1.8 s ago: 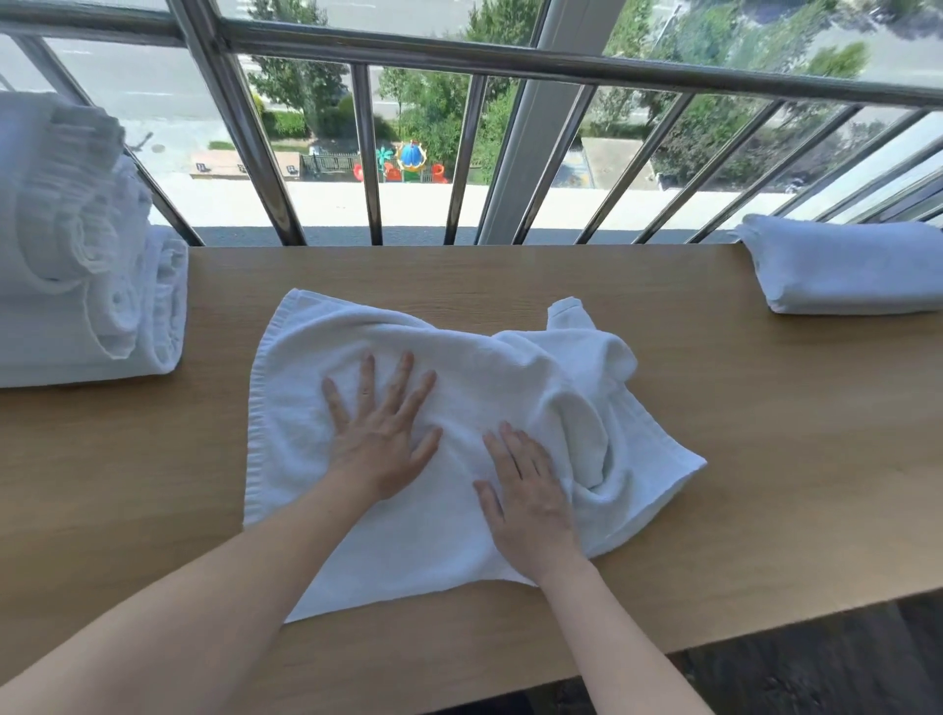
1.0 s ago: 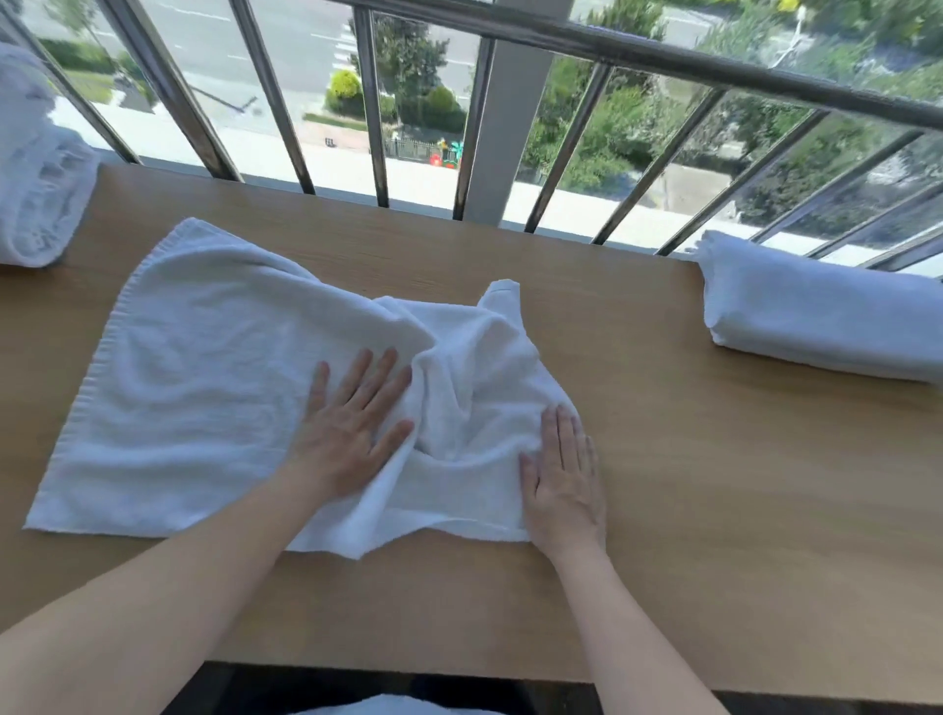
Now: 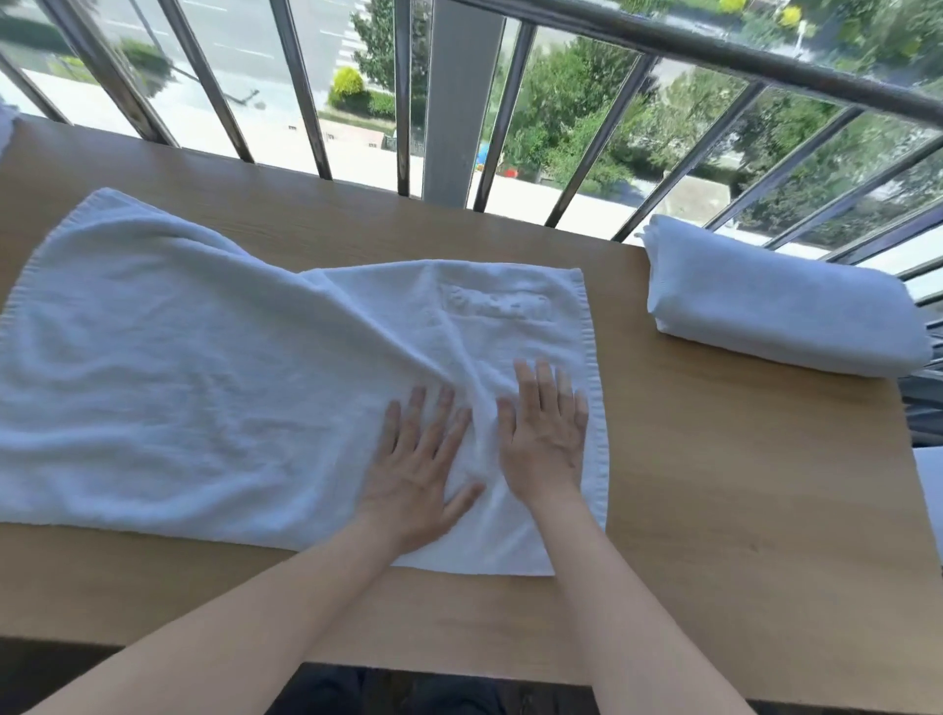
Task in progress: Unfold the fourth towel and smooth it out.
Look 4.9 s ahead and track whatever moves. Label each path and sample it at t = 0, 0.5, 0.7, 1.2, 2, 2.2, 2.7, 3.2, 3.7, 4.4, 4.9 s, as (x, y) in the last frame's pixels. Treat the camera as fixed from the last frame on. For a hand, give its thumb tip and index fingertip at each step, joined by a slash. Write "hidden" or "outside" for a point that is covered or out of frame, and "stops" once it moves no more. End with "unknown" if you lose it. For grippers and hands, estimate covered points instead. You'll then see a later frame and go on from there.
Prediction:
white hotel towel: (302, 405) (363, 409) (364, 411) (374, 414) (366, 400) (365, 409) (351, 423) (347, 408) (345, 393) (334, 388) (348, 378)
left hand: (474, 479)/(457, 409) (492, 422)/(475, 367) (482, 411)/(464, 361) (447, 387)/(421, 342) (409, 337)/(373, 287) (409, 356)/(373, 302) (410, 381)/(373, 331) (405, 342)/(366, 292) (416, 352)/(393, 298) (467, 356)/(463, 302) (462, 352)/(461, 301)
right hand: (505, 400)/(520, 362) (529, 370)/(543, 329) (533, 353)/(543, 310) (464, 329)/(467, 285) (465, 335)/(468, 287) (467, 354)/(470, 304) (471, 338)/(477, 310) (453, 277)/(459, 238) (463, 366)/(480, 322) (548, 309)/(563, 274) (523, 323)/(540, 283)

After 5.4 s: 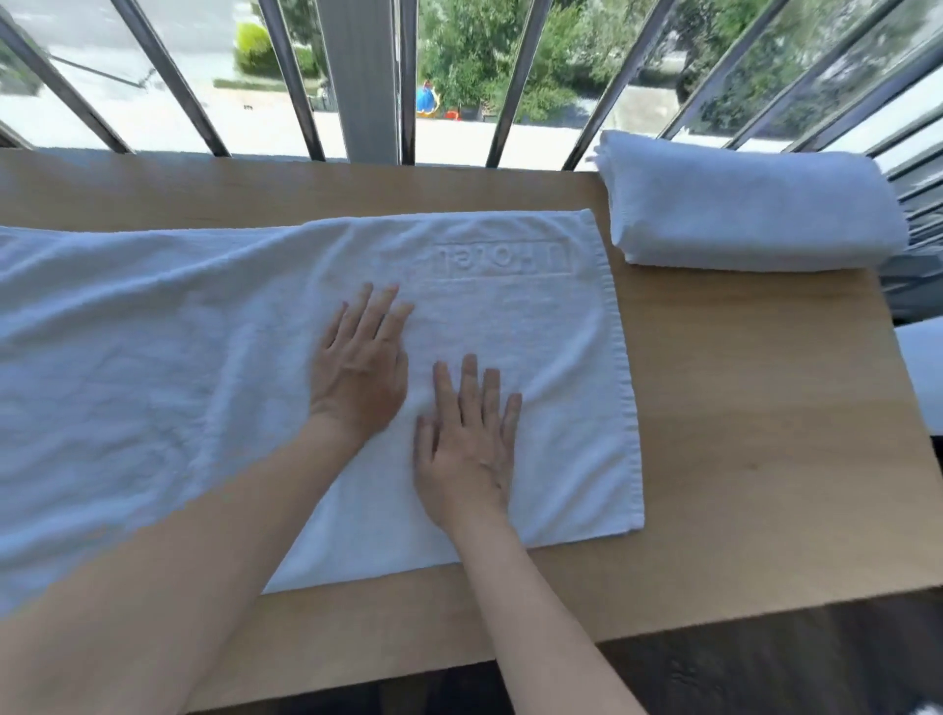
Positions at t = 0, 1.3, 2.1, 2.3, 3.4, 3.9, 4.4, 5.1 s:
white hotel towel: (273, 398) (299, 407) (310, 405) (302, 402) (284, 383) (291, 387) (284, 390) (289, 401)
left hand: (394, 347)/(401, 305) (318, 439)/(319, 394) (88, 463)/(78, 394) (51, 414)/(29, 349) (211, 261)/(209, 208) (57, 259)/(27, 209) (104, 471)/(81, 406) (29, 491)/(5, 426)
right hand: (429, 417)/(446, 365) (384, 429)/(404, 371) (248, 444)/(281, 378) (249, 444)/(282, 377) (260, 444)/(281, 377) (258, 443)/(279, 377) (257, 443)/(280, 378) (250, 443)/(275, 380)

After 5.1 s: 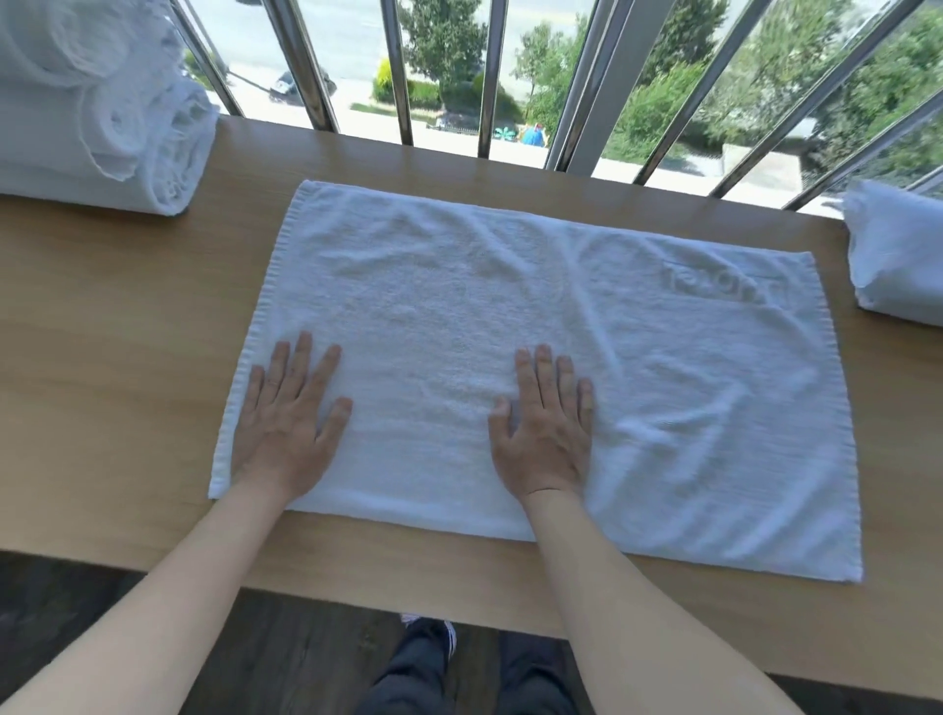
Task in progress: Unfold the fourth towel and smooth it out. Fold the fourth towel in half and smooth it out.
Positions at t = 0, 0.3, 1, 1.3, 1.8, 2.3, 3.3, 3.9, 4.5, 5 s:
white hotel towel: (545, 372) (558, 380) (536, 366) (537, 365) (556, 369) (556, 365) (594, 357) (636, 374) (593, 365) (506, 369)
left hand: (342, 399)/(327, 345) (347, 411)/(336, 355) (500, 414)/(503, 362) (598, 407)/(607, 356) (611, 341)/(587, 291) (634, 344)/(615, 296) (831, 322)/(815, 310) (852, 282)/(829, 279) (762, 285)/(752, 268) (496, 234)/(496, 244)
right hand: (507, 400)/(529, 352) (508, 401)/(532, 352) (562, 410)/(567, 367) (630, 420)/(639, 377) (698, 356)/(697, 317) (723, 280)/(742, 246) (872, 493)/(875, 481) (851, 505)/(860, 513) (797, 437)/(785, 441) (548, 405)/(546, 415)

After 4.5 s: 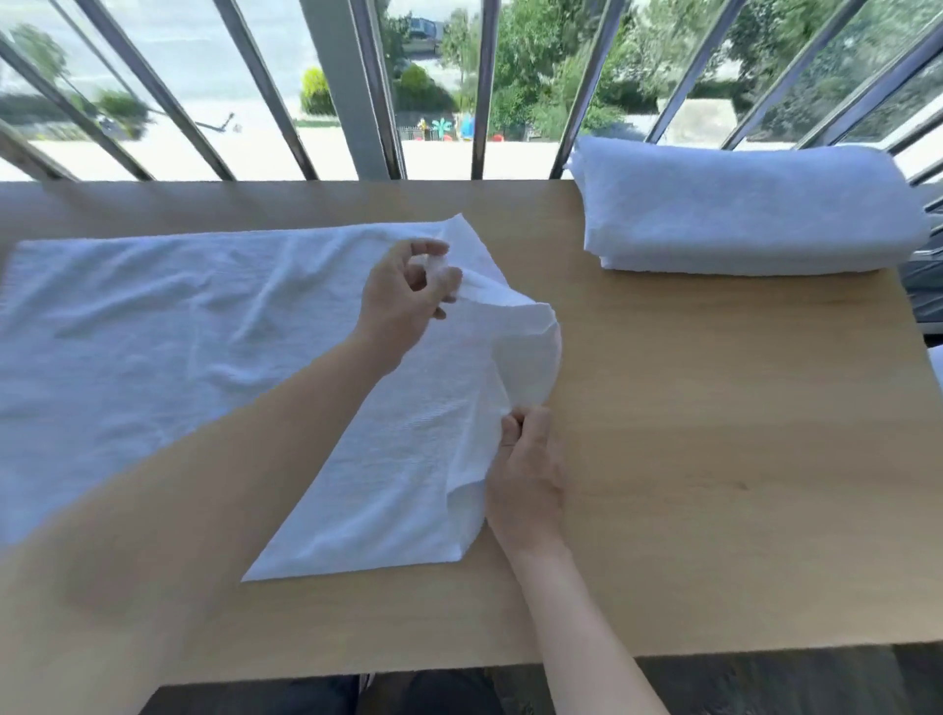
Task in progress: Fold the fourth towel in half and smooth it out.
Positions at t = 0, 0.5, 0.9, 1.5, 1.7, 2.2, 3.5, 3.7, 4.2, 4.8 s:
white hotel towel: (258, 391) (139, 416) outside (21, 389) (53, 394) (30, 388) (58, 367) (67, 364) (102, 425) (134, 419)
left hand: (455, 269)/(446, 253) (120, 273)/(119, 283) outside outside outside outside outside/(5, 397) outside (37, 367)/(27, 333) outside
right hand: (511, 420)/(506, 424) (176, 449)/(167, 462) outside outside outside outside (5, 417)/(16, 371) (37, 387)/(34, 338) (129, 362)/(134, 320) (245, 295)/(238, 254)

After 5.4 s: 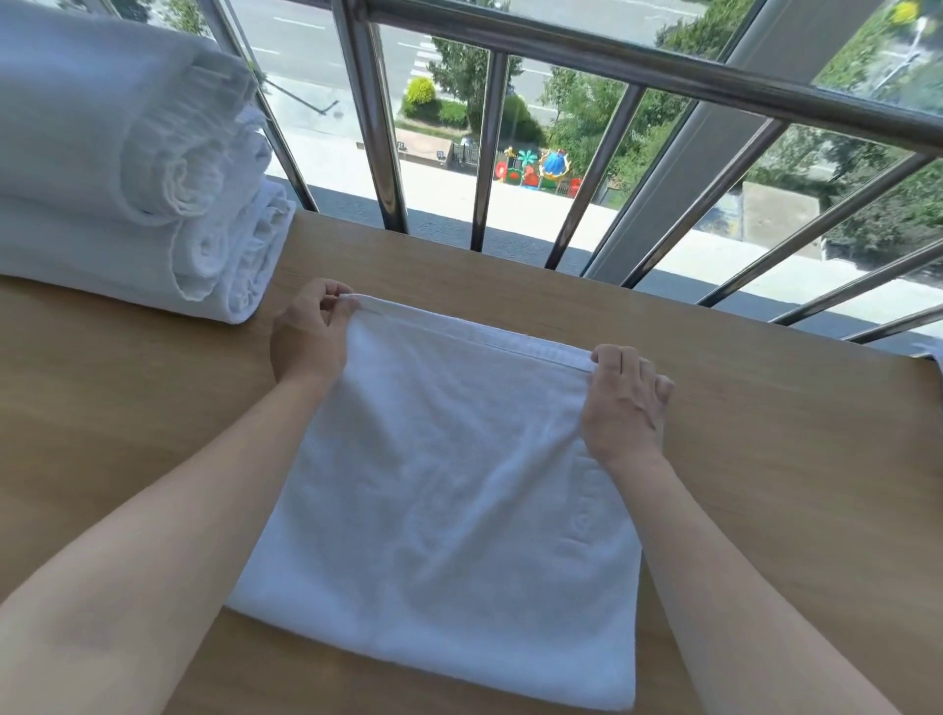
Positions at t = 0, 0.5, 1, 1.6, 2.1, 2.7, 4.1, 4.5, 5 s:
white hotel towel: (449, 494) (448, 474) (452, 471) (447, 457) (445, 441) (451, 450) (456, 461) (459, 463) (451, 467)
left hand: (351, 297)/(351, 301) (352, 281)/(346, 286) (434, 407)/(437, 377) (431, 497)/(425, 432) (441, 503)/(436, 435) (439, 498)/(434, 431) (386, 409)/(399, 353) (374, 342)/(368, 291) (352, 518)/(359, 454)
right hand: (611, 393)/(597, 365) (628, 393)/(612, 361) (559, 409)/(567, 374) (476, 482)/(491, 429) (543, 392)/(568, 350) (460, 484)/(481, 436) (404, 496)/(444, 447) stops

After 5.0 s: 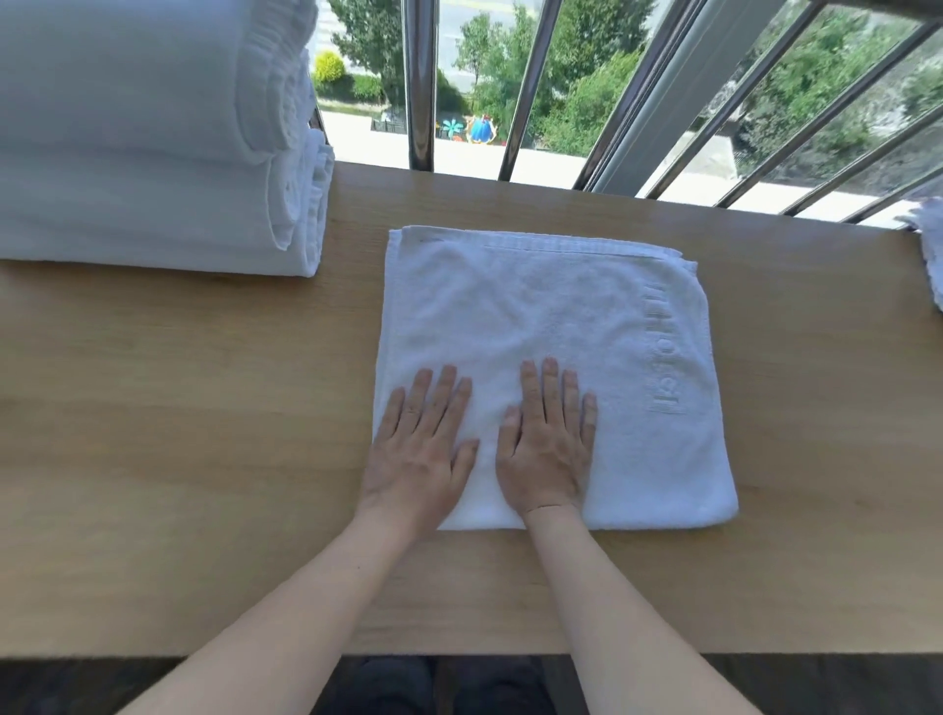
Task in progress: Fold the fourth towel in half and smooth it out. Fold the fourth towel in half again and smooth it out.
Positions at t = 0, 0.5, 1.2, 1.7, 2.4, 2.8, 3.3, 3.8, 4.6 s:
white hotel towel: (548, 376) (542, 380) (544, 362) (554, 359) (547, 396) (551, 384) (554, 342) (532, 300) (551, 294)
left hand: (467, 439)/(455, 383) (544, 371)/(533, 324) (557, 284)/(538, 232) (545, 378)/(535, 332) (421, 530)/(423, 494) (395, 482)/(403, 460) (422, 301)/(415, 311) (428, 228)/(414, 241) (542, 291)/(534, 248)
right hand: (517, 408)/(533, 366) (595, 370)/(620, 330) (610, 273)/(626, 244) (581, 390)/(589, 342) (607, 545)/(613, 488) (650, 504)/(648, 483) (663, 333)/(671, 336) (615, 243)/(641, 258) (567, 293)/(570, 251)

